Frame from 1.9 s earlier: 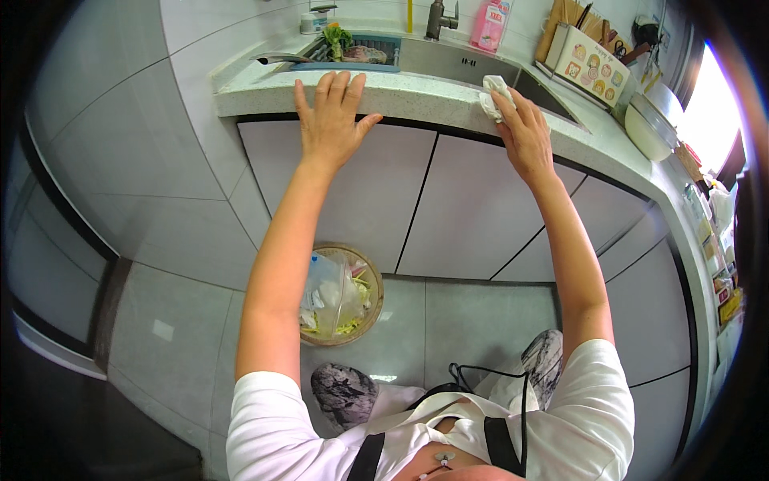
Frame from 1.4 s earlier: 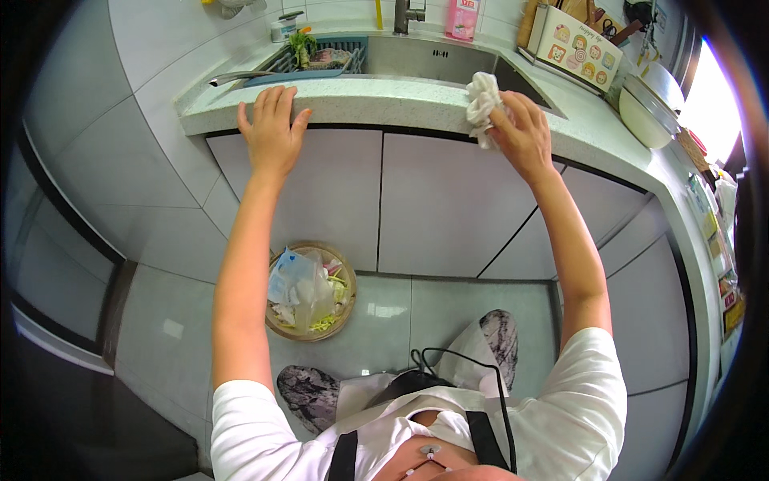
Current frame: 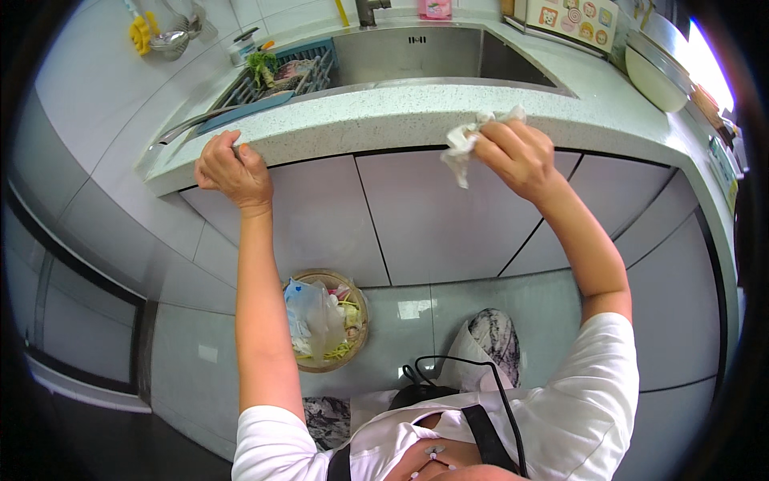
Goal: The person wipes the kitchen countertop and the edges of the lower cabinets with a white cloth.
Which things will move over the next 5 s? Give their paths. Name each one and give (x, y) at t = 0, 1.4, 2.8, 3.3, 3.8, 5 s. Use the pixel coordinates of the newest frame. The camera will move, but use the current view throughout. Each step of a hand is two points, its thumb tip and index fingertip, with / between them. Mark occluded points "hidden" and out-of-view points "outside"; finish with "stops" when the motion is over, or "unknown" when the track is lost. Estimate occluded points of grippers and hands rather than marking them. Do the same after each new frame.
white cloth: (466, 143) (405, 133) (595, 137) (556, 124) (439, 95) (271, 105)
left hand: (247, 143)/(237, 133) (232, 144)/(230, 132) (227, 147)/(225, 133) (231, 146)/(228, 132) (238, 143)/(235, 131) (250, 142)/(252, 125)
right hand: (476, 145)/(477, 140) (416, 137)/(432, 148) (597, 149)/(599, 141) (554, 149)/(564, 109) (448, 117)/(445, 96) (290, 102)/(298, 99)

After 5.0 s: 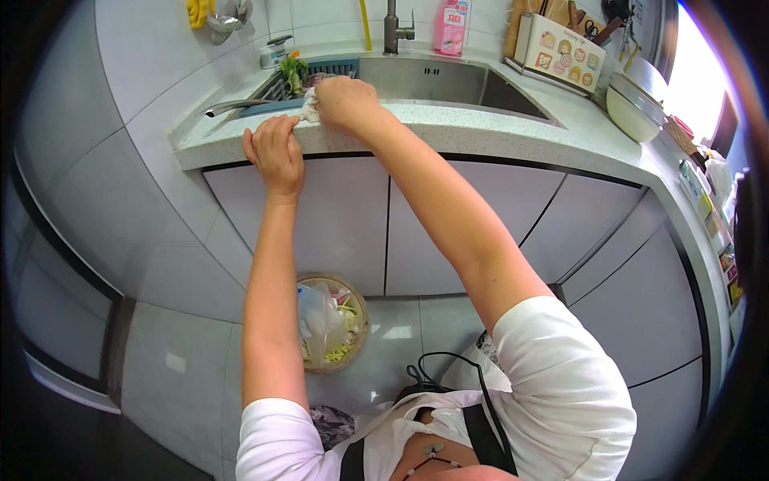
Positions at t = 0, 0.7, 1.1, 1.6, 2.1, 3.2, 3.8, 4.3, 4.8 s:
white cloth: (310, 107) (497, 125) (347, 144) (419, 148) (463, 148) (460, 151) (469, 141) (418, 126) (425, 136)
left hand: (290, 135)/(294, 120) (281, 137)/(284, 123) (283, 134)/(287, 120) (281, 135)/(284, 120) (276, 138)/(280, 120) (250, 143)/(251, 130) (272, 136)/(275, 119) (280, 159)/(289, 124) (183, 172)/(187, 165)
right hand: (328, 107)/(333, 106) (506, 143)/(503, 121) (370, 144)/(359, 138) (423, 153)/(423, 153) (467, 150)/(468, 146) (455, 163)/(456, 150) (463, 154)/(467, 153) (411, 141)/(410, 123) (420, 155)/(417, 137)

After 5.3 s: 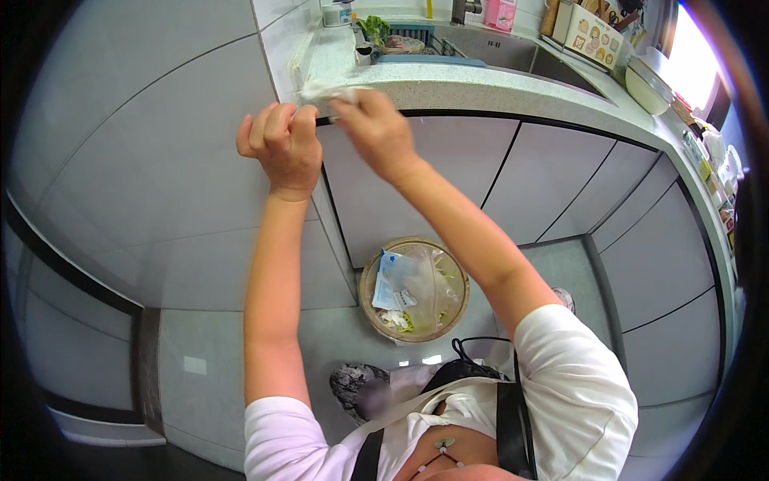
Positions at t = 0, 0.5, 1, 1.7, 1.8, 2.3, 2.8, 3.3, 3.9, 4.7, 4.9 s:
white cloth: (328, 94) (442, 77) (300, 90) (306, 76) (300, 64) (306, 71) (306, 71) (303, 78) (313, 71) (311, 93) (312, 67)
left hand: (300, 112)/(312, 114) (292, 117)/(303, 118) (286, 109)/(277, 100) (284, 111)/(284, 99) (286, 110)/(286, 97) (285, 110)/(289, 97) (286, 110)/(288, 98) (289, 108)/(291, 95) (291, 109)/(293, 95) (282, 116)/(281, 102) (285, 115)/(288, 99)
right hand: (354, 116)/(347, 99) (438, 105)/(436, 80) (315, 111)/(313, 102) (319, 58)/(322, 53) (310, 52)/(313, 46) (314, 71)/(318, 66) (321, 76)/(314, 73) (320, 81)/(311, 82) (324, 77)/(314, 80) (320, 83)/(309, 81) (312, 55)/(306, 51)

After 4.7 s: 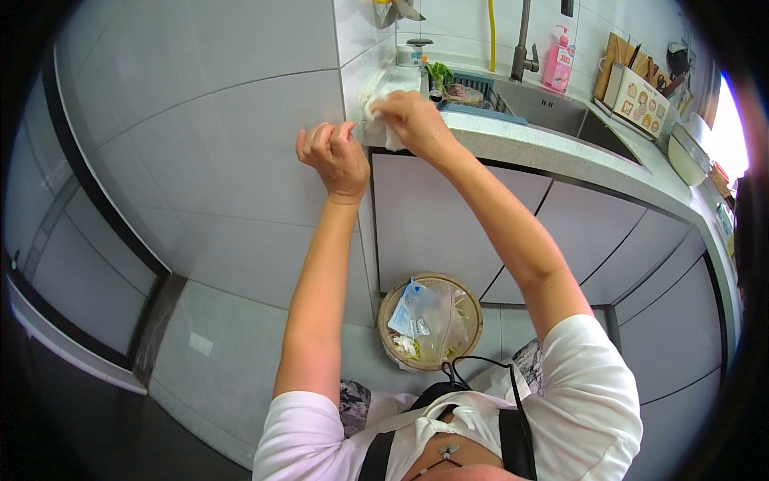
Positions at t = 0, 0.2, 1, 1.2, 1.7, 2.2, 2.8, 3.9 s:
white cloth: (377, 121) (381, 100) (381, 139) (408, 146) (522, 162) (605, 182) (494, 145) (624, 187)
left hand: (349, 135)/(351, 123) (352, 135)/(357, 122) (354, 126)/(354, 120) (351, 127)/(352, 119) (346, 126)/(347, 119) (343, 128)/(354, 119) (346, 133)/(361, 125) (334, 132)/(349, 124)
right hand: (385, 115)/(377, 111) (383, 89)/(379, 84) (398, 159)/(396, 156) (424, 163)/(422, 159) (534, 179)/(528, 170) (603, 193)/(600, 187) (504, 155)/(501, 150) (616, 188)/(622, 183)

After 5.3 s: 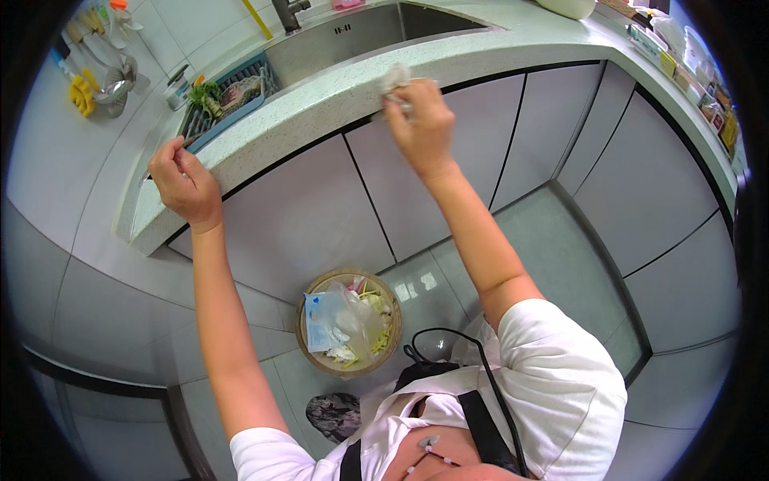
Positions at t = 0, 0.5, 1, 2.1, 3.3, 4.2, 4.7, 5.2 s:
white cloth: (395, 85) (408, 87) (400, 87) (453, 72) (493, 71) (456, 69) (465, 63) (522, 52)
right hand: (398, 97)/(407, 93) (403, 96)/(416, 95) (398, 96)/(408, 95) (436, 82)/(446, 81) (506, 65)/(505, 68) (432, 74)/(439, 68) (466, 65)/(467, 60) (523, 47)/(524, 50)

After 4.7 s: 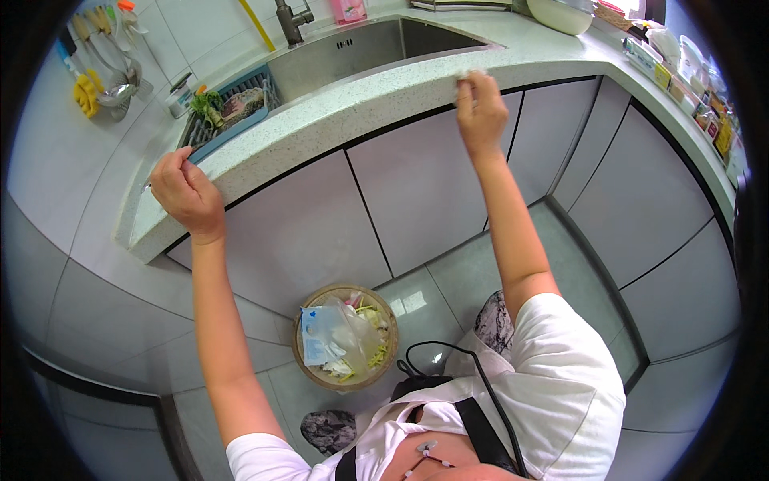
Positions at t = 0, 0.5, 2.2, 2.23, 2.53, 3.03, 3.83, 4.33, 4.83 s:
white cloth: (463, 79) (518, 68) (202, 179) (190, 197) (244, 224) (469, 239) (425, 179) (337, 151) (512, 82)
left hand: (187, 163)/(187, 147) (197, 154)/(198, 139) (153, 258)/(143, 254) (152, 259)/(142, 254) (155, 247)/(151, 237) (156, 235)/(152, 230) (169, 251)/(164, 246) (307, 184)/(302, 171) (311, 175)/(303, 161)
right hand: (464, 82)/(465, 77) (519, 64)/(520, 66) (205, 195)/(205, 199) (198, 206)/(198, 210) (252, 227)/(248, 226) (463, 245)/(471, 239) (424, 193)/(427, 183) (350, 155)/(346, 144) (511, 89)/(515, 82)

